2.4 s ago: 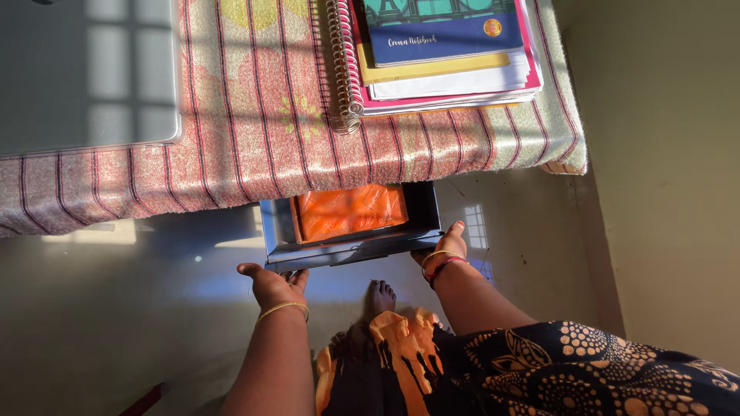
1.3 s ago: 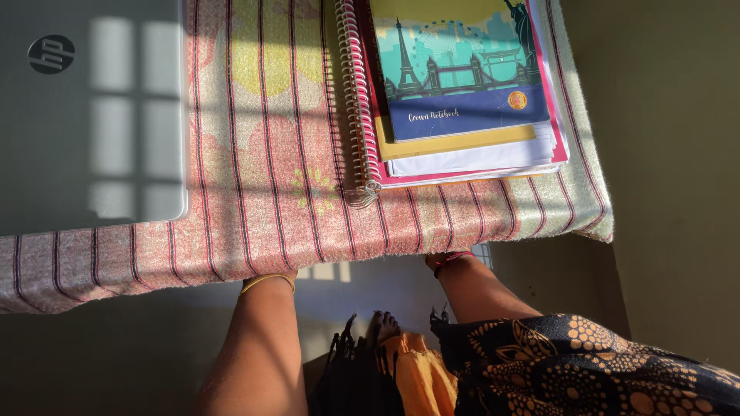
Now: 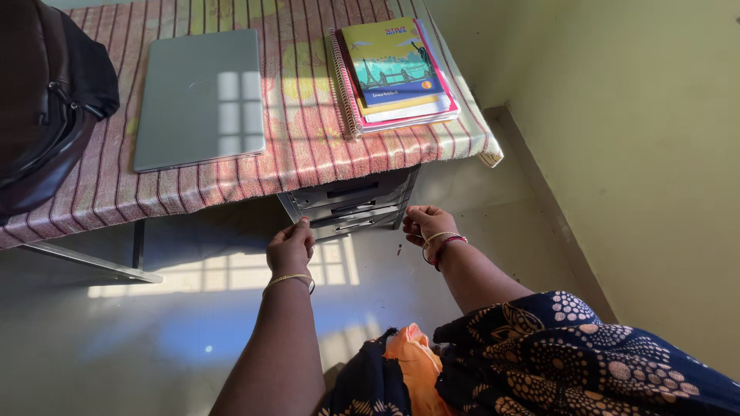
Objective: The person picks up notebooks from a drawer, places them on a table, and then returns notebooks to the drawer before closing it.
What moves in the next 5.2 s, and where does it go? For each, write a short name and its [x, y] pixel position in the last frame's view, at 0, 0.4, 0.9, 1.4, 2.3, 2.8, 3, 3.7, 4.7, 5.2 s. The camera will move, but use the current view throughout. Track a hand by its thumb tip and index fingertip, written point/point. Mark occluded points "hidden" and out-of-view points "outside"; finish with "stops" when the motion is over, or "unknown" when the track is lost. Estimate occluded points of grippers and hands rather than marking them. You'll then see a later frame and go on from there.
left hand: [305, 217]/[304, 226] [299, 223]/[322, 230] [359, 240]/[371, 244] [333, 256]/[345, 256] [300, 263]/[311, 263] [325, 233]/[329, 231] [329, 227]/[332, 224] [323, 204]/[321, 204] [327, 214]/[328, 210] [324, 229]/[321, 228]
right hand: [410, 208]/[410, 211] [435, 207]/[426, 217] [474, 227]/[467, 228] [457, 231]/[449, 231] [406, 233]/[398, 237] [391, 213]/[384, 216] [384, 213]/[376, 213] [382, 195]/[375, 193] [377, 205]/[368, 209] [377, 222]/[370, 223]

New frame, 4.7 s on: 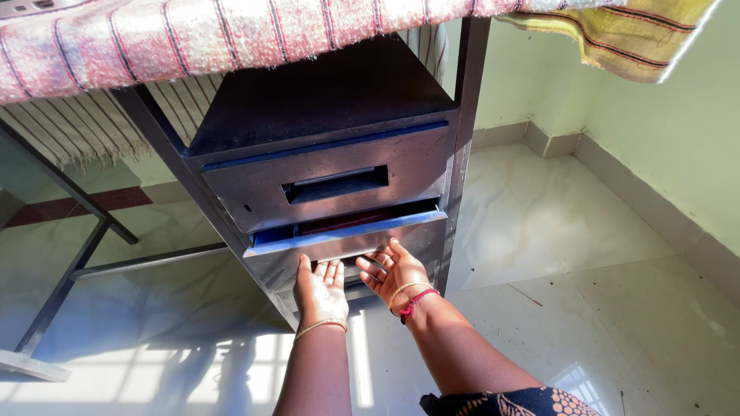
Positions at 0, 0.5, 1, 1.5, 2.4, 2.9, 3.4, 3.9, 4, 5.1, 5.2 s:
metal desk drawer with blue interior: [349, 246] [345, 259] [341, 270] [348, 262] [343, 262] [339, 270] [343, 255] [339, 261] [338, 262] [337, 330] [336, 335]
left hand: [301, 258]/[312, 257] [293, 286]/[295, 289] [263, 310]/[258, 305] [275, 301]/[272, 299] [274, 302]/[263, 297] [312, 286]/[285, 267] [348, 284]/[328, 246] [341, 292]/[319, 254] [340, 294]/[317, 255] [338, 391]/[315, 346] [337, 409]/[311, 363]
right hand: [395, 241]/[379, 248] [394, 271]/[382, 275] [422, 274]/[417, 263] [422, 276]/[448, 249] [416, 280]/[439, 241] [407, 284]/[416, 238] [369, 288]/[369, 241] [363, 298]/[365, 247] [365, 300]/[364, 249] [388, 368]/[370, 330] [388, 382]/[369, 341]

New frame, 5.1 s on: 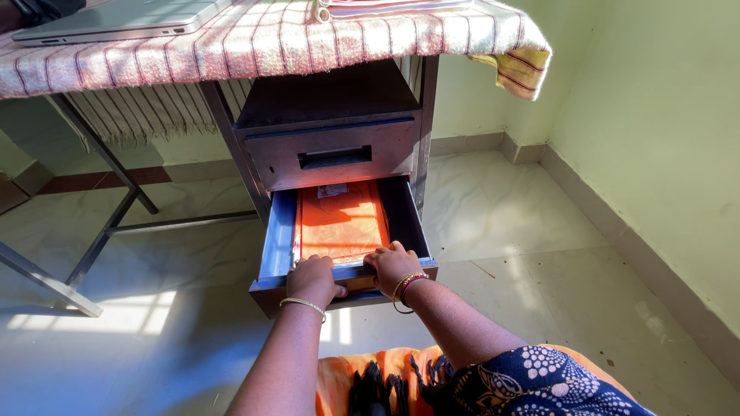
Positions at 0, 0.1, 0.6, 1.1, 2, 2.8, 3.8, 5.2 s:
orange notebook with white label: [341, 222] [341, 222] [341, 222] [341, 222] [341, 231] [342, 233] [345, 234] [347, 237]
left hand: [345, 295]/[330, 269] [343, 305]/[327, 279] [347, 307]/[331, 286] [355, 269]/[337, 282] [321, 263]/[303, 255] [314, 261]/[302, 252] [307, 242]/[307, 248] [307, 242]/[309, 254]
right hand: [378, 284]/[367, 261] [378, 292]/[366, 268] [375, 301]/[365, 280] [361, 283]/[364, 283] [367, 262]/[382, 247] [374, 257]/[384, 246] [390, 240]/[387, 247] [394, 238]/[388, 237]

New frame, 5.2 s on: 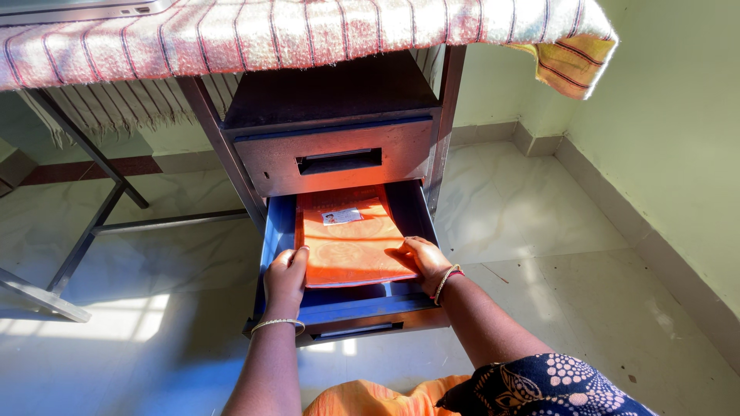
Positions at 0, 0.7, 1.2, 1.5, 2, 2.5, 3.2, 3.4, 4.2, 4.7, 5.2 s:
left hand: [305, 248]/[309, 261] [302, 248]/[302, 260] [298, 249]/[292, 240] [302, 252]/[300, 242] [301, 249]/[298, 238] [301, 253]/[297, 243] [301, 254]/[297, 248] [305, 254]/[300, 249] [302, 261]/[295, 249] [303, 256]/[297, 245] [305, 254]/[298, 243]

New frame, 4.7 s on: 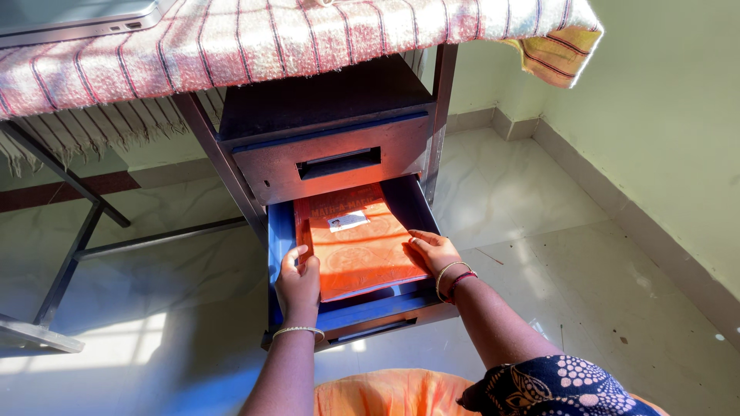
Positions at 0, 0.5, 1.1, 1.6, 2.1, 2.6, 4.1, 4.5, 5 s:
orange notebook with white label: [360, 242] [359, 241] [355, 237] [356, 236] [356, 238] [355, 236] [371, 232] [375, 222] [370, 216]
left hand: [312, 259]/[304, 250] [315, 257]/[306, 248] [305, 255]/[300, 246] [307, 257]/[304, 248] [304, 258]/[303, 249] [304, 256]/[300, 246] [317, 226]/[329, 216] [311, 214]/[325, 205] [276, 207]/[303, 206]
right hand: [414, 239]/[408, 233] [413, 238]/[407, 233] [407, 234]/[400, 231] [407, 234]/[400, 231] [406, 237]/[399, 234] [405, 237]/[400, 233] [423, 233]/[407, 237] [439, 212]/[418, 218] [452, 199]/[431, 203]

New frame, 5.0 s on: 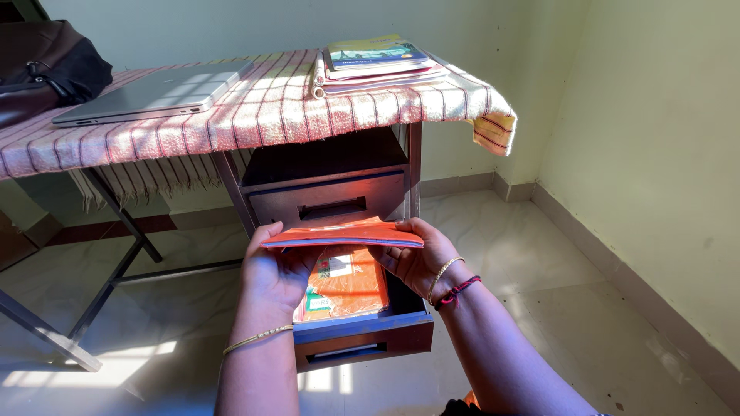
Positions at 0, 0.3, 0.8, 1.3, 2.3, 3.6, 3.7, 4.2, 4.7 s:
orange notebook with white label: [341, 235] [332, 223] [313, 182] [312, 143] [318, 45] [326, 67] [324, 67] [323, 67] [334, 64]
left hand: [275, 224]/[294, 226] [252, 207]/[267, 214] [198, 169]/[232, 167] [170, 122]/[215, 107] [234, 32]/[246, 27] [315, 97]/[278, 83] [314, 91]/[276, 83] [310, 97]/[291, 86] [319, 91]/[292, 81]
right hand: [400, 223]/[385, 227] [397, 205]/[385, 214] [403, 163]/[384, 168] [420, 123]/[386, 122] [395, 48]/[384, 47] [374, 72]/[379, 55] [373, 70]/[378, 56] [374, 87]/[366, 56] [388, 75]/[386, 58]

